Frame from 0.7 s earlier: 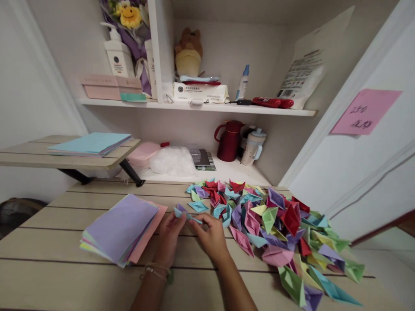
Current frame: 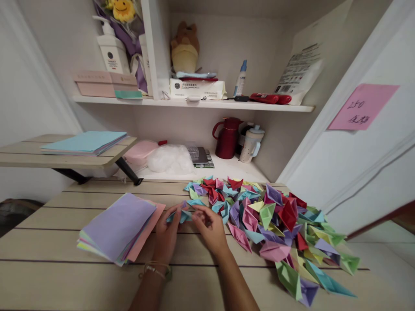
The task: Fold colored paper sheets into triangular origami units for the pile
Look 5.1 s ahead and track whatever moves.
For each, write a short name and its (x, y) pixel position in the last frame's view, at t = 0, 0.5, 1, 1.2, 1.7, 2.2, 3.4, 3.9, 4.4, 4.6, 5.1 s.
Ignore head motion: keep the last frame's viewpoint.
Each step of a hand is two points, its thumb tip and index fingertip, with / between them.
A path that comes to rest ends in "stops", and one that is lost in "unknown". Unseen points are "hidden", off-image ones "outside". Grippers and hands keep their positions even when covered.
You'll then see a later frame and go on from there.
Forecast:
light blue origami boat: (182, 217) (188, 212) (190, 227) (190, 229) (187, 225) (211, 193) hidden hidden hidden hidden hidden
purple paper sheet: (119, 225) (119, 225) (119, 225) (119, 225) (119, 225) (119, 225) (177, 216) (188, 203) (187, 201) (192, 200) (181, 207)
small purple origami piece: (185, 206) (173, 211) (191, 211) (194, 214) (190, 216) hidden hidden hidden hidden hidden hidden
left hand: (181, 212)/(183, 205) (181, 214)/(177, 207) (187, 218)/(190, 215) (189, 222)/(191, 216) (183, 216)/(185, 213) (171, 215)/(171, 209) (160, 214)/(162, 211) (167, 211)/(164, 209) (173, 210)/(170, 204) (179, 211)/(172, 199) (177, 212)/(161, 201)
right hand: (193, 218)/(192, 208) (199, 212)/(196, 213) (195, 216)/(197, 209) (193, 221)/(198, 202) (188, 226)/(189, 211) (219, 201)/(216, 194) (189, 221)/(193, 201) (199, 210)/(200, 207) (201, 207)/(200, 208) (201, 208)/(207, 198) (189, 217)/(199, 195)

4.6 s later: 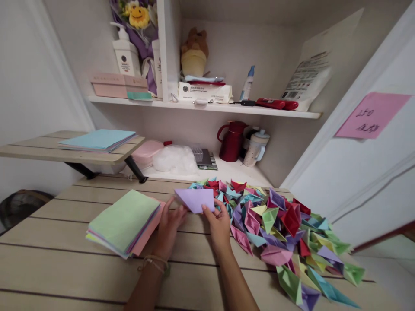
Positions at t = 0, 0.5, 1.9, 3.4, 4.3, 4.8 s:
purple paper sheet: (196, 200) (185, 206) (189, 208) (190, 202) (192, 209) (195, 210)
left hand: (183, 209)/(176, 198) (181, 210)/(166, 199) (183, 212)/(181, 208) (181, 208)/(184, 210) (181, 208)/(183, 223) (184, 209)/(186, 211)
right hand: (205, 207)/(210, 198) (193, 216)/(203, 196) (194, 214)/(194, 207) (191, 215)/(189, 212) (195, 213)/(194, 210) (195, 213)/(193, 212)

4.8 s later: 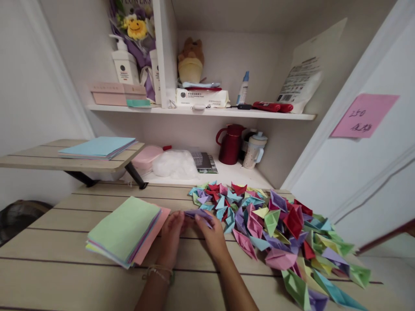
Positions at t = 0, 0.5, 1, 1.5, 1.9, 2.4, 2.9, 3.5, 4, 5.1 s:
left hand: (186, 214)/(187, 216) (188, 215)/(187, 215) (194, 219)/(191, 209) (194, 222)/(192, 219) (192, 220)/(184, 224) (187, 217)/(181, 217) (189, 218)/(187, 218) (181, 217)/(189, 214) (184, 220)/(184, 216) (191, 220)/(189, 213)
right hand: (197, 218)/(195, 217) (204, 212)/(200, 218) (197, 218)/(195, 215) (208, 210)/(206, 210) (202, 213)/(203, 208) (200, 214)/(202, 213) (207, 211)/(206, 214) (212, 209)/(209, 216) (204, 218)/(205, 214) (197, 219)/(196, 216)

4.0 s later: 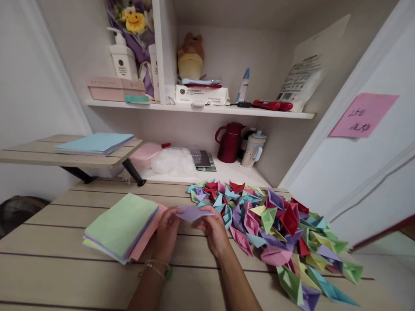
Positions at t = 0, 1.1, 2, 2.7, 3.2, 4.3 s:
right hand: (202, 216)/(202, 211) (194, 216)/(194, 213) (198, 213)/(196, 214) (201, 211)/(199, 212) (197, 214)/(193, 216) (195, 216)/(195, 220)

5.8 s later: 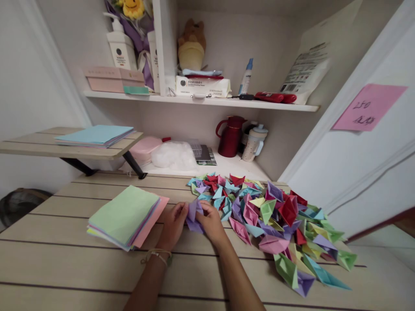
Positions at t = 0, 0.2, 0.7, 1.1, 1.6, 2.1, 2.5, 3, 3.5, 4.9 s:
purple paper sheet: (194, 216) (196, 215) (188, 214) (189, 212) (189, 211) (196, 208) (197, 209) (200, 211) (197, 218) (194, 210)
left hand: (190, 207)/(191, 211) (192, 209)/(191, 204) (185, 205)/(185, 202) (184, 206)/(190, 200) (182, 207)/(185, 197) (196, 215)/(193, 205) (191, 211)/(191, 203) (193, 214)/(191, 210) (196, 217)/(190, 210) (192, 215)/(187, 203)
right hand: (195, 213)/(192, 209) (200, 213)/(194, 209) (190, 222)/(188, 207) (189, 222)/(190, 203) (189, 217)/(189, 204) (202, 204)/(197, 208) (204, 204)/(200, 203) (209, 206)/(206, 205) (200, 210)/(203, 207) (197, 212)/(194, 211)

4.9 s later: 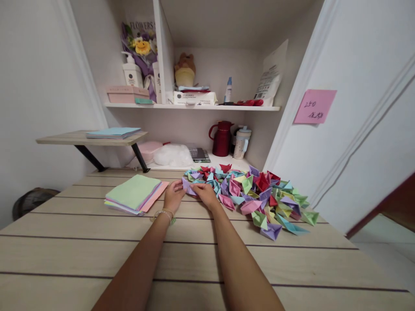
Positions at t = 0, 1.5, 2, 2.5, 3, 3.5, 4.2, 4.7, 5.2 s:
purple paper sheet: (189, 187) (190, 187) (190, 184) (190, 186) (190, 187) (188, 191) (189, 179) (188, 174) (187, 182)
left hand: (188, 190)/(184, 183) (187, 189)/(191, 181) (187, 186)/(189, 181) (189, 186)/(188, 184) (189, 186)/(188, 184) (188, 186)/(188, 184) (183, 183)/(182, 184) (188, 183)/(185, 181) (184, 181)/(182, 182)
right hand: (191, 187)/(189, 188) (195, 185)/(190, 182) (189, 188)/(188, 179) (193, 181)/(190, 182) (194, 182)/(191, 181) (189, 186)/(190, 183) (191, 184)/(190, 187) (194, 181)/(191, 179) (194, 186)/(190, 182)

